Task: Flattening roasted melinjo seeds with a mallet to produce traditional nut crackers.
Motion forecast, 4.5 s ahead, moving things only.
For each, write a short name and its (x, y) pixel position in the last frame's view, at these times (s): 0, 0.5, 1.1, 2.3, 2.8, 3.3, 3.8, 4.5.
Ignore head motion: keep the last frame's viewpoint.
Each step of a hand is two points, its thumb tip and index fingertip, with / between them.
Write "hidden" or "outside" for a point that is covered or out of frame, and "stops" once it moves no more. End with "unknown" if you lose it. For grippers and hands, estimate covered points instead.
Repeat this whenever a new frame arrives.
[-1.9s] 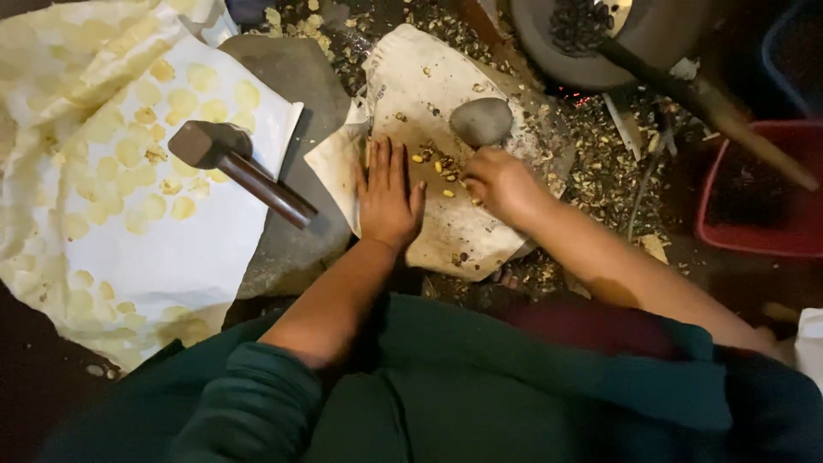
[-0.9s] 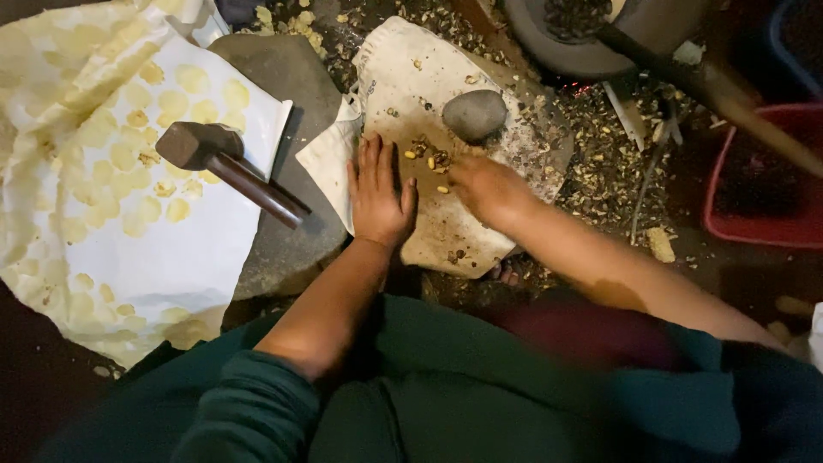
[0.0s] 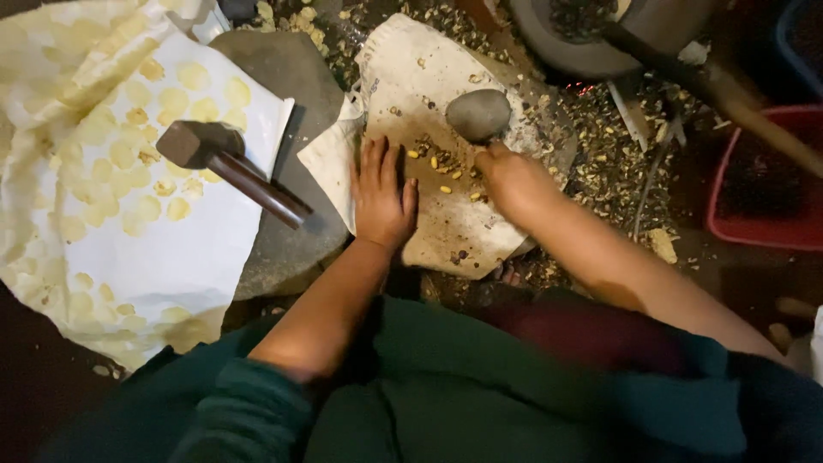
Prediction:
dark mallet: (226, 165) (226, 165) (226, 165) (226, 165) (226, 165) (227, 169) (240, 96) (265, 113)
handful of yellow shelled kernels: (445, 168) (438, 162) (445, 167) (411, 181) (75, 160) (103, 200) (112, 214) (112, 214)
left hand: (412, 178)/(393, 143) (414, 153)/(411, 144) (423, 166)/(422, 139) (409, 150)/(426, 158) (79, 64)/(150, 79) (142, 209)/(132, 197) (211, 153)/(216, 148) (108, 198)/(94, 187)
right hand: (499, 178)/(484, 162) (461, 187)/(458, 174) (471, 190)/(472, 180) (457, 202)/(455, 181) (381, 191)/(395, 162) (215, 200)/(233, 171) (215, 131)/(239, 109) (242, 152)/(259, 123)

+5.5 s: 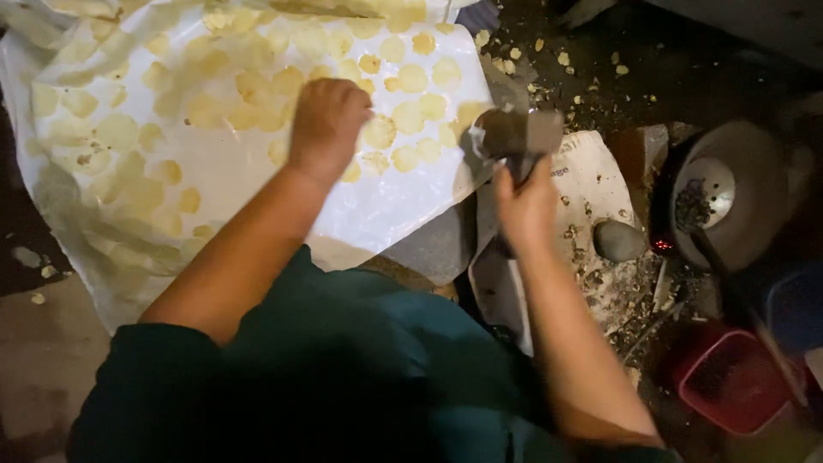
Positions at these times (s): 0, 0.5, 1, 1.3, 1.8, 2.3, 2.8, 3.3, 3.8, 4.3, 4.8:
dark mallet: (519, 158) (581, 174) (523, 162) (511, 163) (467, 185) (485, 175) (459, 224) (501, 191) (545, 185) (480, 173) (501, 163)
left hand: (372, 119)/(366, 112) (441, 155)/(461, 121) (350, 127)/(344, 117) (419, 175)/(415, 165) (351, 132)/(350, 113) (402, 189)/(414, 176) (334, 143)/(340, 127) (325, 136)/(319, 127) (414, 188)/(412, 181) (316, 124)/(324, 110) (379, 190)/(387, 163)
right hand: (491, 175)/(516, 156) (542, 178)/(536, 177) (493, 183)/(515, 174) (493, 177)/(512, 175) (459, 204)/(489, 179) (467, 190)/(486, 183) (444, 236)/(477, 202) (478, 201)/(493, 208) (508, 198)/(514, 195) (457, 188)/(480, 182) (468, 188)/(485, 179)

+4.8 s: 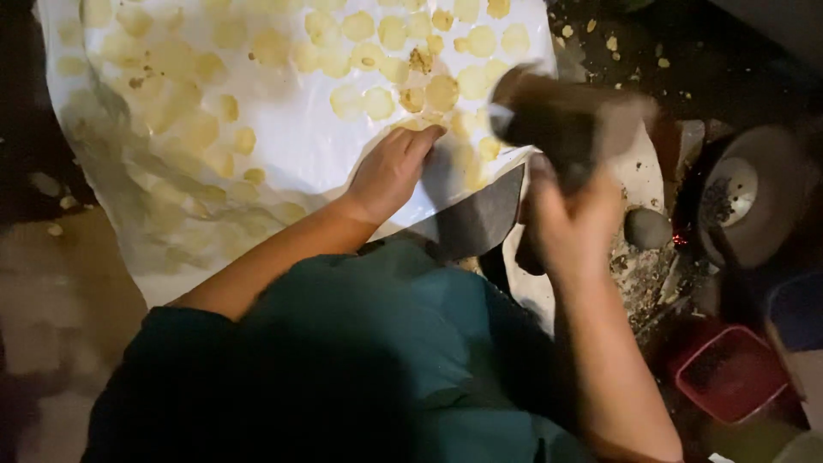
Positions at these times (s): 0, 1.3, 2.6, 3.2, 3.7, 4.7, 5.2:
dark mallet: (563, 148) (457, 171) (468, 211) (513, 141) (484, 152) (592, 186) (592, 186)
long-handled perforated ladle: (738, 270) (738, 270) (738, 270) (738, 270) (738, 270) (738, 270) (804, 356)
white plastic sheet with yellow crackers: (270, 90) (270, 90) (296, 103) (285, 58) (313, 67) (767, 223) (767, 223)
left hand: (423, 159)/(438, 132) (374, 85)/(373, 66) (406, 115)/(404, 61) (443, 84)/(426, 12) (425, 207)/(427, 144) (439, 176)/(498, 182) (450, 315)/(498, 265)
right hand: (525, 168)/(540, 162) (449, 192)/(471, 171) (466, 229)/(477, 225) (500, 148)/(523, 144) (467, 162)/(496, 145) (642, 327)/(638, 313) (758, 386)/(757, 373)

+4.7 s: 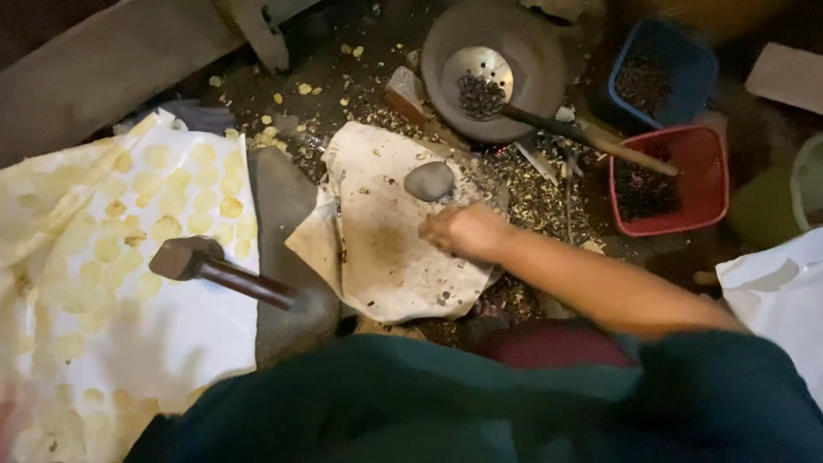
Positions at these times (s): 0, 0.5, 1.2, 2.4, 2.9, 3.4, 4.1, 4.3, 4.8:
round grey stone: (430, 180) (430, 180) (430, 180) (430, 180) (430, 180) (441, 165) (447, 200) (442, 200) (460, 214)
handful of dark roasted seeds: hidden hidden hidden (483, 74) (401, 211) (406, 218) (396, 212) (393, 212) (405, 206)
left hand: (97, 380)/(111, 352) (251, 416)/(246, 349) (225, 422)/(222, 414) (362, 200)/(372, 189) (390, 205)/(399, 201) (408, 225)/(410, 212) (401, 217)/(397, 206) (399, 218)/(395, 207) (404, 222)/(404, 200)
right hand: (443, 234)/(430, 229) (607, 144)/(606, 130) (522, 90)/(536, 80) (486, 54)/(482, 58) (429, 205)/(424, 185) (435, 182)/(427, 152) (432, 213)/(428, 185) (434, 212)/(436, 183) (483, 228)/(472, 215)

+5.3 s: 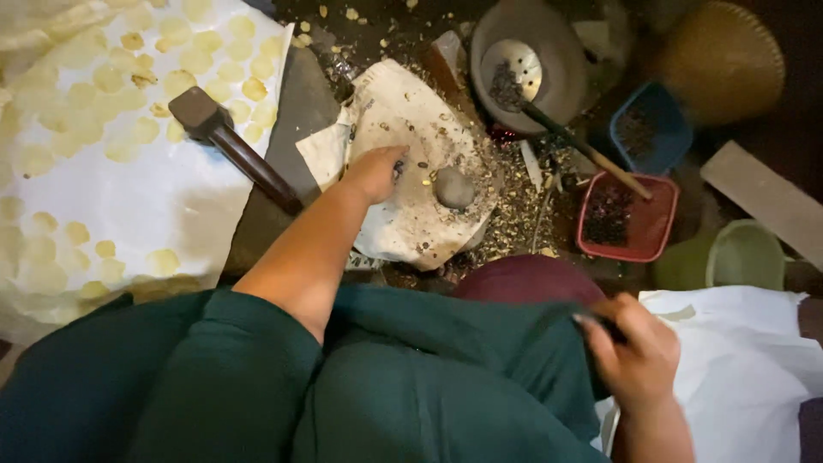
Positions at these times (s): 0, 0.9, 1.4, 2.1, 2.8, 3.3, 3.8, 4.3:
round grey stone: (453, 186) (464, 184) (446, 167) (446, 166) (444, 183) (438, 161) (426, 168) (428, 177)
handful of dark roasted seeds: (399, 166) (418, 158) (418, 159) (418, 160) (410, 159) (404, 158) hidden hidden
left hand: (390, 177)/(407, 147) (423, 163)/(424, 156) (408, 162)/(414, 149) (417, 168)/(414, 153) (414, 169)/(410, 158) (406, 166)/(405, 153) (400, 163)/(403, 137) (404, 164)/(406, 155)
right hand: (584, 322)/(598, 303) (450, 189)/(454, 156) (439, 171)/(444, 139) (441, 168)/(447, 142) (440, 184)/(440, 156) (433, 157)/(440, 130) (430, 167)/(429, 134) (431, 177)/(429, 148)

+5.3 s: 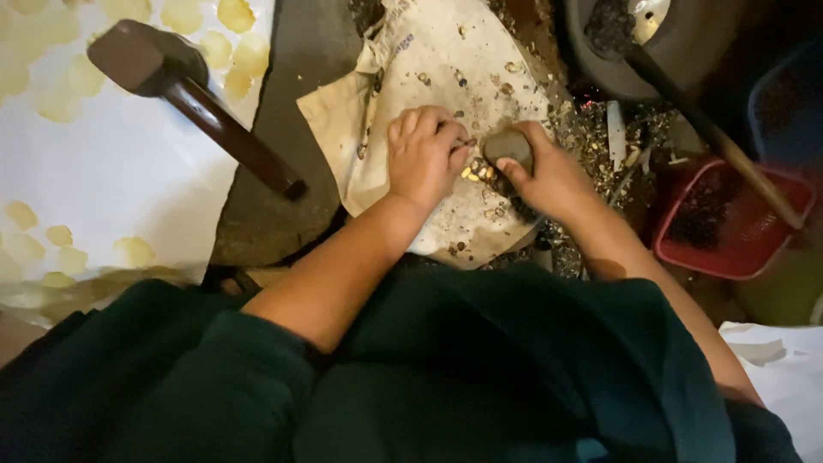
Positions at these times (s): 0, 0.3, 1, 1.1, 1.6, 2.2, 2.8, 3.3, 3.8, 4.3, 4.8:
round grey stone: (507, 149) (478, 143) (487, 132) (469, 140) (474, 149) (497, 133) (453, 127) (464, 138) (505, 110) stops
handful of dark roasted seeds: (462, 143) (453, 144) (433, 146) (430, 147) (438, 145) (433, 136) hidden hidden hidden hidden hidden
left hand: (466, 155)/(463, 143) (444, 153)/(445, 123) (449, 153)/(444, 125) (438, 154)/(434, 126) (441, 153)/(442, 140) (428, 145)/(436, 127) (431, 153)/(417, 108) (442, 161)/(428, 116) (433, 148)/(424, 102) stops
right hand: (499, 164)/(514, 128) (484, 165)/(489, 122) (482, 150)/(498, 111) (477, 160)/(485, 120) (474, 164)/(490, 124) (488, 144)/(510, 108) (456, 147)/(471, 104) (465, 156)/(480, 123) (500, 168)/(503, 168) (486, 182)/(478, 172) (516, 160)/(518, 152)

